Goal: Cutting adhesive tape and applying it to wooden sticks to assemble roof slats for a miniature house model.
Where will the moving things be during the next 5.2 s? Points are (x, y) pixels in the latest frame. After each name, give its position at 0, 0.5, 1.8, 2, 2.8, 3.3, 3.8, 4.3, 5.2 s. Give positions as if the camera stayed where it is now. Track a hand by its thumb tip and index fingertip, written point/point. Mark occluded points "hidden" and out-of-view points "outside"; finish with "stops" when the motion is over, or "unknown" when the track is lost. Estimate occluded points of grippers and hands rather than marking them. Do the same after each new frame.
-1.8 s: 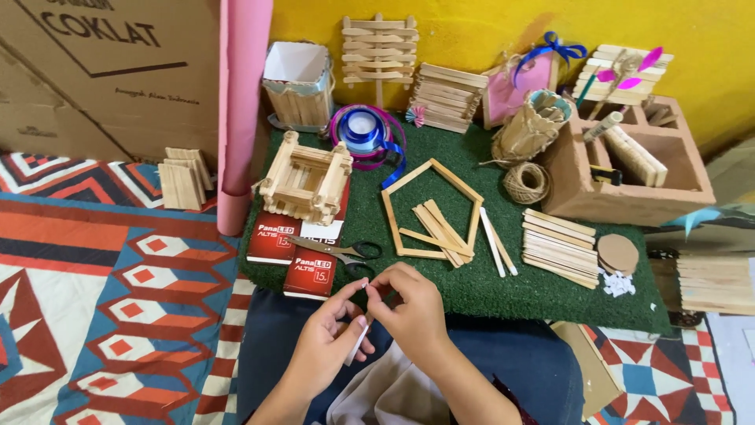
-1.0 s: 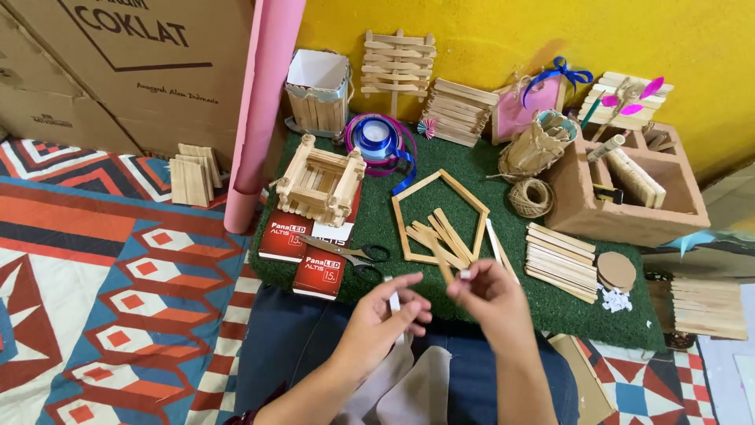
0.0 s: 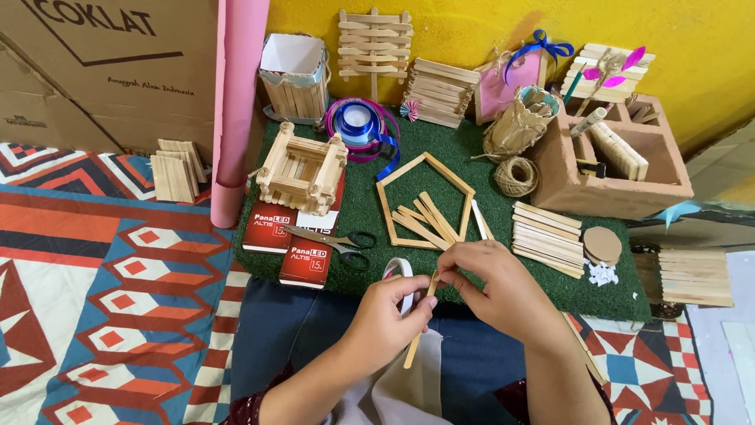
white adhesive tape roll: (399, 284) (396, 286) (394, 286) (394, 289) (374, 279) (372, 280) (374, 307) (347, 319) (351, 318)
black-handled scissors: (334, 242) (334, 242) (334, 242) (334, 242) (334, 242) (334, 242) (334, 242) (331, 241) (419, 310)
wooden craft stick: (421, 320) (420, 322) (452, 245) stops
left hand: (431, 306)/(441, 293) (427, 308)/(434, 300) (396, 307)/(400, 255) (393, 313)/(397, 254) (399, 325)/(399, 257) (394, 331)/(393, 266) (375, 317)/(379, 291) (342, 308)/(347, 290) (352, 308)/(357, 288)
right hand: (447, 283)/(441, 277) (440, 288)/(438, 281) (466, 214)/(466, 210) (456, 214)/(457, 201) (401, 308)/(402, 288) (398, 308)/(403, 275) (384, 307)/(380, 299) (363, 261)/(351, 239) (423, 357)/(431, 317)

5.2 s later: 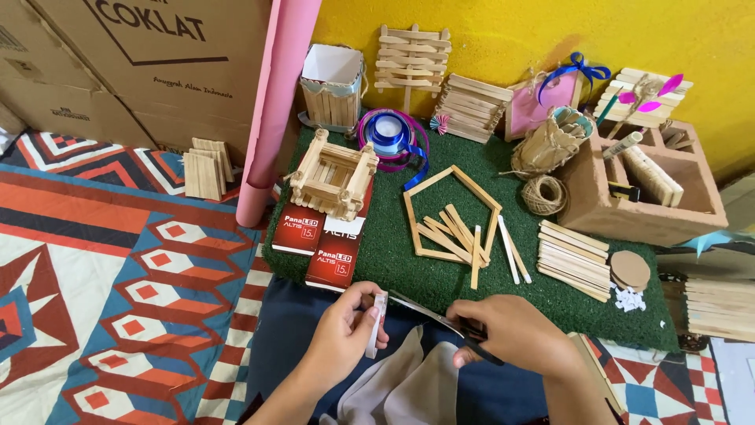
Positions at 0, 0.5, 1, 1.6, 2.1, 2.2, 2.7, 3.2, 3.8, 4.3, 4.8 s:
white adhesive tape roll: (376, 325) (388, 335) (389, 335) (376, 321) (376, 325) (376, 324) (387, 320) (396, 326) (431, 306) (439, 314) (440, 311)
black-handled scissors: (446, 322) (449, 329) (449, 329) (434, 312) (365, 253) stops
wooden craft stick: (475, 256) (475, 256) (475, 256) (475, 256) (475, 256) (475, 256) (475, 256) (475, 256) (423, 303) (426, 305) (425, 309)
left hand: (378, 315)/(384, 295) (393, 326)/(401, 309) (394, 329)/(401, 310) (374, 327)/(380, 296) (367, 316)/(375, 292) (368, 316)/(375, 287) (378, 314)/(384, 286) (392, 328)/(393, 290) (443, 323)/(448, 302) (439, 308)/(451, 300) (440, 311)/(451, 304)
right hand: (449, 370)/(456, 330) (448, 376)/(454, 333) (447, 373)/(454, 335) (443, 351)/(448, 316) (390, 274)/(390, 261) (395, 270)/(392, 258) (394, 291)/(389, 285) (472, 268)/(491, 261) (459, 329)/(471, 305) (472, 324)/(469, 319) (466, 321)/(464, 319)

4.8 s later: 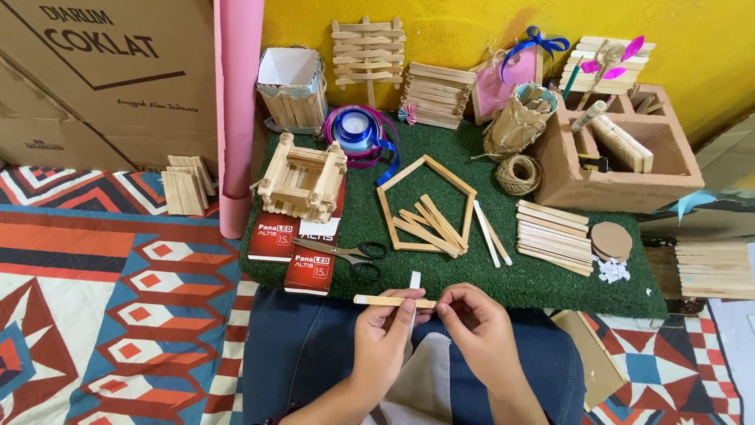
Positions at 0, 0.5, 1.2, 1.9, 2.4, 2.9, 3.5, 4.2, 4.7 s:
white adhesive tape roll: (412, 302) (408, 296) (402, 299) (398, 293) (385, 296) (349, 323) (349, 324) (351, 320) (364, 330)
black-handled scissors: (343, 253) (343, 253) (343, 253) (343, 253) (343, 253) (340, 255) (345, 250) (412, 315) (419, 314)
wooden craft stick: (395, 302) (393, 309) (502, 225) (493, 230) stops
left hand: (411, 303)/(423, 295) (412, 308)/(424, 302) (404, 323)/(410, 288) (405, 337)/(400, 276) (391, 332)/(397, 295) (348, 318)/(352, 296) (348, 314)/(351, 291) (353, 313)/(355, 287) (367, 324)/(373, 299)
right hand: (440, 310)/(438, 308) (436, 308)/(458, 288) (525, 254)/(528, 251) (408, 325)/(412, 291) (401, 315)/(399, 303) (367, 280)/(354, 255) (373, 264)/(357, 246) (413, 370)/(419, 323) (424, 364)/(428, 320)

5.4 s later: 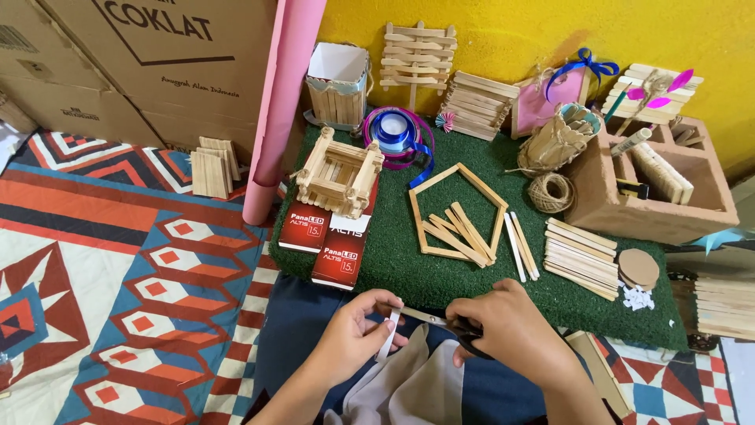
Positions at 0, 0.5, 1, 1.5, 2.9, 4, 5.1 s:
white adhesive tape roll: (388, 333) (368, 323) (374, 319) (393, 334) (404, 320) (437, 317) (434, 313)
black-handled scissors: (442, 322) (435, 272) (394, 247) stops
wooden craft stick: hidden hidden (474, 233) (474, 233) (473, 233) (437, 338) (438, 337)
left hand: (391, 329)/(400, 306) (370, 314)/(375, 294) (370, 305)/(376, 277) (397, 315)/(401, 276) (406, 316)/(421, 288) (448, 322)/(460, 311) (445, 322)/(453, 321)
right hand: (452, 368)/(457, 329) (425, 306)/(455, 269) (404, 282)/(408, 273) (406, 291)/(408, 290) (482, 248)/(493, 233) (471, 304)/(465, 297) (462, 306)/(457, 294)

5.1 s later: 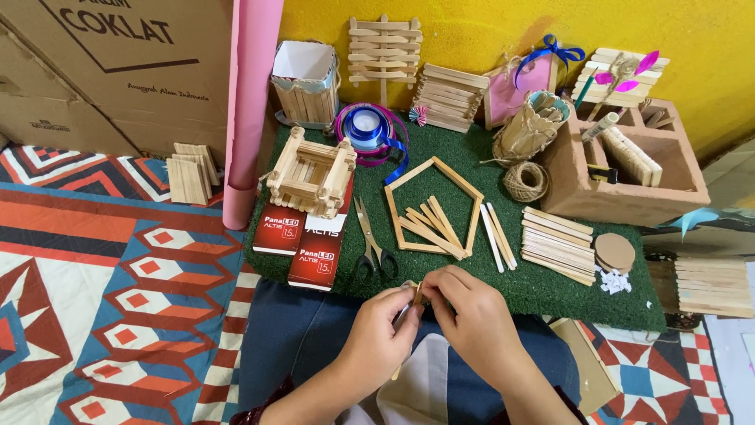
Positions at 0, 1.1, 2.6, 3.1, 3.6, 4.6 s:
white adhesive tape roll: (405, 307) (404, 326) (363, 300) (339, 304) (343, 301) (379, 324)
black-handled scissors: (369, 240) (369, 240) (369, 240) (370, 241) (391, 257) (431, 319)
wooden craft stick: (407, 331) (406, 340) (450, 248) stops
left hand: (416, 316)/(423, 313) (419, 327)/(430, 323) (375, 325)/(379, 293) (343, 307)/(344, 286) (345, 304)/(350, 285) (382, 321)/(391, 298)
right hand: (431, 298)/(425, 287) (432, 301)/(429, 268) (385, 321)/(385, 312) (374, 278)/(385, 263) (408, 294)/(402, 265) (432, 369)/(441, 320)

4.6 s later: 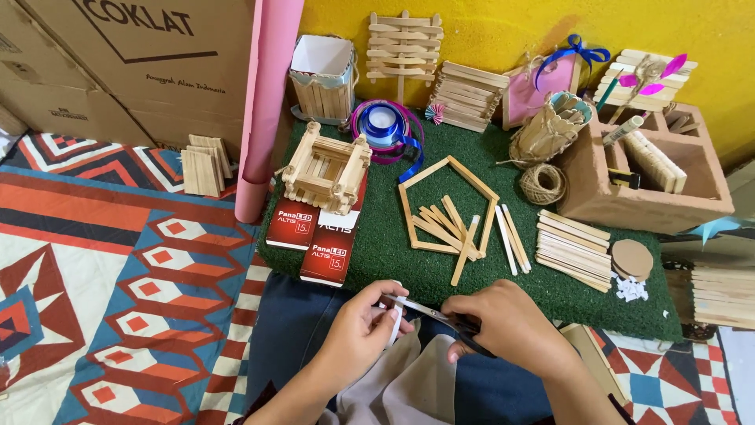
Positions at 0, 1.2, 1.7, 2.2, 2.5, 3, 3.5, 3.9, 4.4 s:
white adhesive tape roll: (393, 321) (362, 311) (370, 315) (395, 336) (392, 319) (413, 317) (410, 300) (412, 295) (410, 289)
black-handled scissors: (445, 319) (411, 262) (383, 240) stops
wooden craft stick: (465, 250) (465, 250) (465, 250) (465, 250) (466, 251) (421, 293) (412, 286) (414, 290) (416, 294)
left hand: (396, 318)/(405, 295) (362, 306)/(369, 281) (366, 301)/(374, 274) (399, 321)/(399, 268) (397, 313)/(400, 274) (430, 313)/(442, 310) (422, 295)/(424, 296) (429, 297)/(435, 289) (433, 300)/(437, 289)
right hand: (444, 369)/(454, 320) (400, 285)/(430, 279) (391, 274)/(382, 268) (406, 292)/(406, 286) (457, 277)/(478, 269) (448, 321)/(460, 305) (452, 309)/(449, 306) (454, 302)/(451, 300) (450, 298)/(450, 297)

